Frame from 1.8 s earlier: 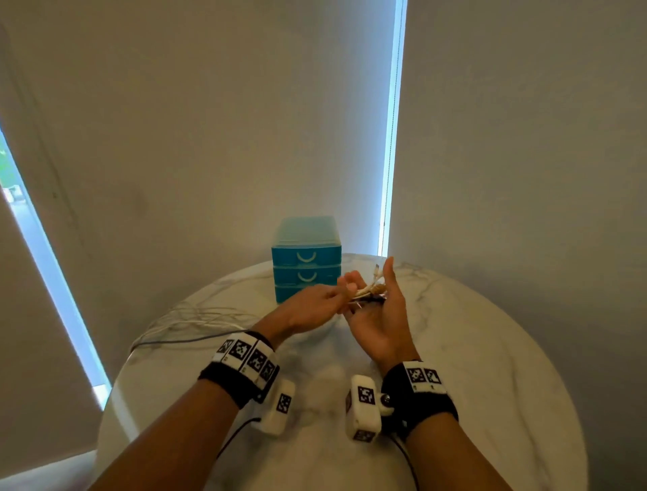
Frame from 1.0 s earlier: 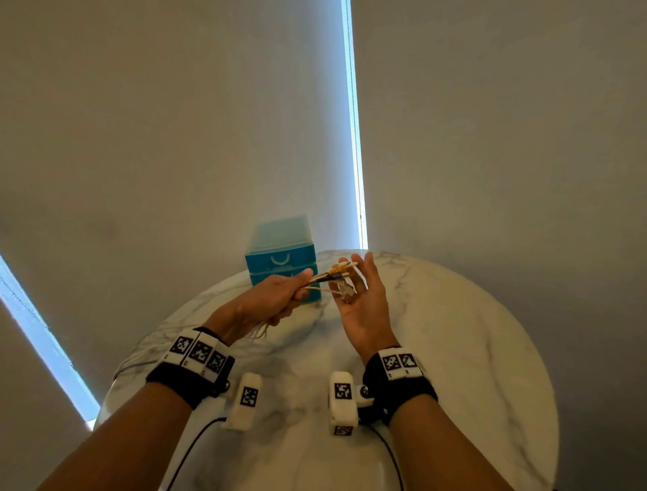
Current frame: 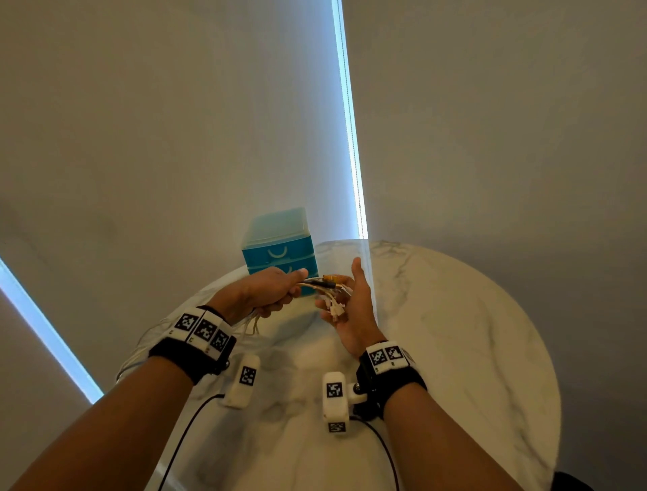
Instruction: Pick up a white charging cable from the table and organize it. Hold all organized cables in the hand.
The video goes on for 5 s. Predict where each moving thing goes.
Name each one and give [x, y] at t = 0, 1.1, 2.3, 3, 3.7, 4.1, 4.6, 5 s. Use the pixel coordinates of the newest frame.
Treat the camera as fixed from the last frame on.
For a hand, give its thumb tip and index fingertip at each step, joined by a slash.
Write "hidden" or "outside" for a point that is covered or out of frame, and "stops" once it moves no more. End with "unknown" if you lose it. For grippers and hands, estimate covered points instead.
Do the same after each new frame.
bundle of mostly white charging cables: [315, 284] [339, 295] [340, 293] [339, 280] [330, 295] [319, 299] [290, 294] [288, 295]
left hand: [305, 269]/[292, 292] [340, 289]/[335, 286] [343, 301]/[332, 308] [335, 289]/[326, 301] [335, 303]/[328, 316] [307, 279]/[290, 303] [298, 286]/[285, 305] [278, 288]/[264, 309]
right hand: [353, 261]/[322, 281] [347, 277]/[335, 288] [353, 270]/[340, 290] [373, 272]/[346, 269] [341, 278]/[334, 295] [333, 281]/[328, 296] [299, 251]/[284, 280] [298, 271]/[316, 300]

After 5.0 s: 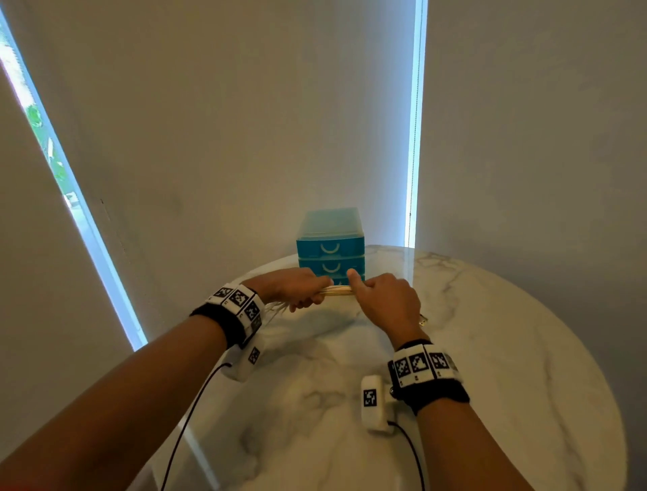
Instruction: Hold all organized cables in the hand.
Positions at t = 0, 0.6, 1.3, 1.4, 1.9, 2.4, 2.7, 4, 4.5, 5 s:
bundle of mostly white charging cables: [339, 291] [363, 272] [337, 283] [337, 278] [319, 288] [310, 275] [314, 263] [353, 263] [366, 267] [356, 257]
left hand: [330, 282]/[315, 300] [327, 264]/[325, 259] [337, 272]/[327, 294] [322, 268]/[310, 296] [316, 272]/[306, 293] [272, 271]/[255, 304] [240, 279]/[215, 313] [200, 305]/[199, 324] [271, 342]/[280, 325] [189, 293]/[196, 276]
right hand: [352, 269]/[364, 300] [385, 254]/[402, 275] [342, 258]/[356, 278] [366, 263]/[372, 265] [320, 267]/[331, 288] [365, 242]/[381, 270] [415, 233]/[420, 241] [496, 241]/[505, 244] [495, 218]/[499, 238] [509, 219]/[511, 243]

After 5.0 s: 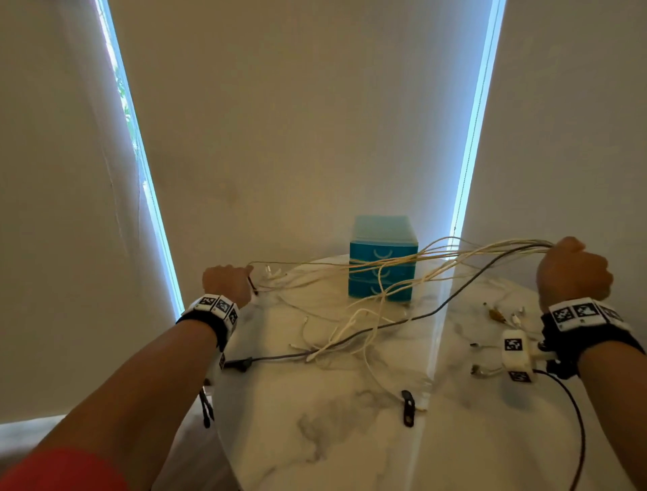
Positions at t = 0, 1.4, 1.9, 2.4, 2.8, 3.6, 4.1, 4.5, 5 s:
bundle of mostly white charging cables: [414, 265] [410, 261] [412, 276] [431, 283] [437, 255] [360, 219] [330, 291] [321, 298] [389, 269]
left hand: [248, 281]/[253, 266] [301, 234]/[292, 254] [269, 264]/[289, 248] [263, 304]/[240, 303] [446, 271]/[426, 214] [305, 186]/[273, 222] [223, 313]/[212, 313] [210, 360]/[219, 301] [394, 238]/[402, 268]

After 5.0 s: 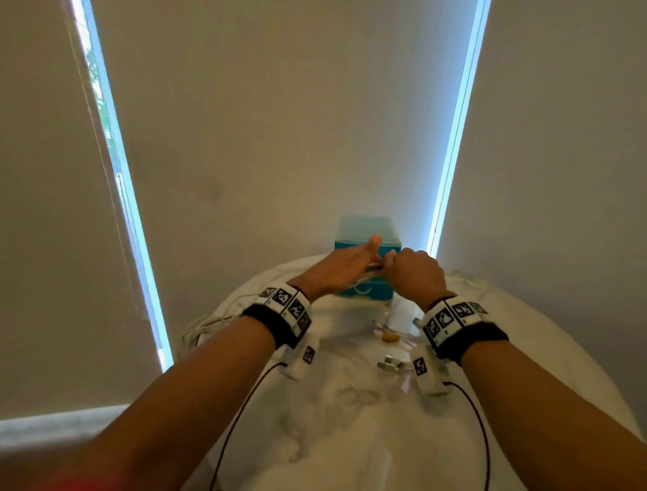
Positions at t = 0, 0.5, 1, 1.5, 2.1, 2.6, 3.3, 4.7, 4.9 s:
bundle of mostly white charging cables: [375, 268] [377, 243] [375, 259] [410, 293] [407, 291] [396, 289] [418, 305] [429, 297] [428, 301]
left hand: [381, 238]/[387, 268] [347, 204]/[332, 226] [322, 235]/[313, 254] [434, 249]/[420, 282] [411, 260]/[392, 284] [402, 262]/[389, 294] [410, 279]/[412, 302] [455, 275]/[446, 267] [452, 281]/[449, 272]
right hand: [393, 255]/[399, 270] [404, 246]/[413, 284] [422, 303]/[427, 313] [418, 296]/[418, 312] [414, 288]/[403, 302] [412, 275]/[403, 303] [418, 275]/[395, 299] [406, 293]/[403, 305] [392, 299]/[397, 316]

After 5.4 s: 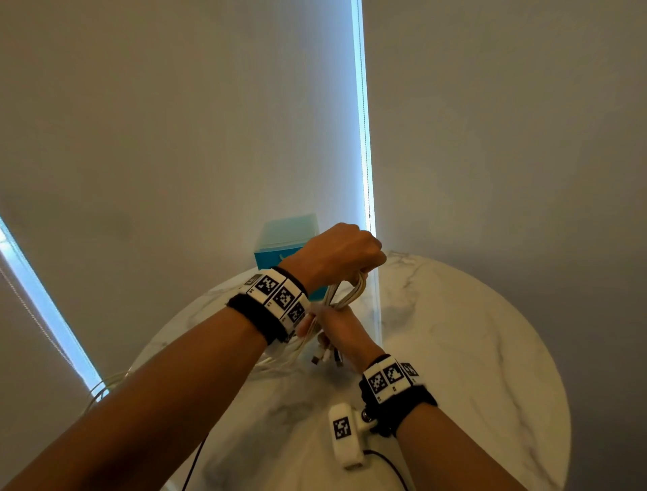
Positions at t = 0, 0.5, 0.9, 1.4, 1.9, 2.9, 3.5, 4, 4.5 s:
bundle of mostly white charging cables: [341, 299] [326, 331] [340, 295] [353, 319] [341, 300] [348, 322] [342, 316] [325, 312] [334, 303]
left hand: [366, 274]/[366, 264] [386, 293]/[397, 291] [357, 264]/[350, 264] [356, 342]/[342, 331] [330, 282]/[319, 313] [325, 306]/[324, 336] [334, 294]/[321, 322] [320, 291]/[314, 317] [309, 298]/[301, 329]
right hand: [309, 306]/[301, 328] [326, 313]/[317, 312] [306, 300]/[314, 316] [369, 272]/[376, 296] [378, 265]/[375, 293] [388, 273]/[388, 290] [336, 267]/[345, 314] [297, 340]/[305, 333] [347, 315]/[349, 321]

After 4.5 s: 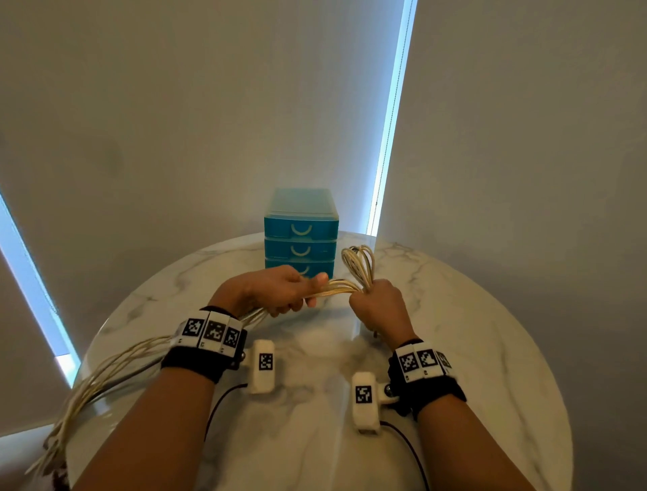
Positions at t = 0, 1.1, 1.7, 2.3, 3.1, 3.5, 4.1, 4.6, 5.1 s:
bundle of mostly white charging cables: [349, 285] [338, 293] [367, 278] [371, 272] [354, 274] [360, 274] [354, 270] [360, 274] [384, 280]
left hand: [326, 275]/[310, 307] [319, 257]/[315, 266] [340, 254]/[339, 288] [329, 248]/[336, 251] [363, 232]/[374, 231] [363, 243]/[376, 238] [362, 238]/[370, 235] [362, 246]/[386, 243] [364, 276]/[347, 292]
right hand: [358, 300]/[360, 306] [344, 265]/[331, 306] [357, 248]/[337, 265] [356, 253]/[342, 275] [310, 283]/[320, 284] [316, 280]/[325, 295] [329, 279]/[331, 290] [330, 280]/[328, 295] [383, 253]/[376, 271]

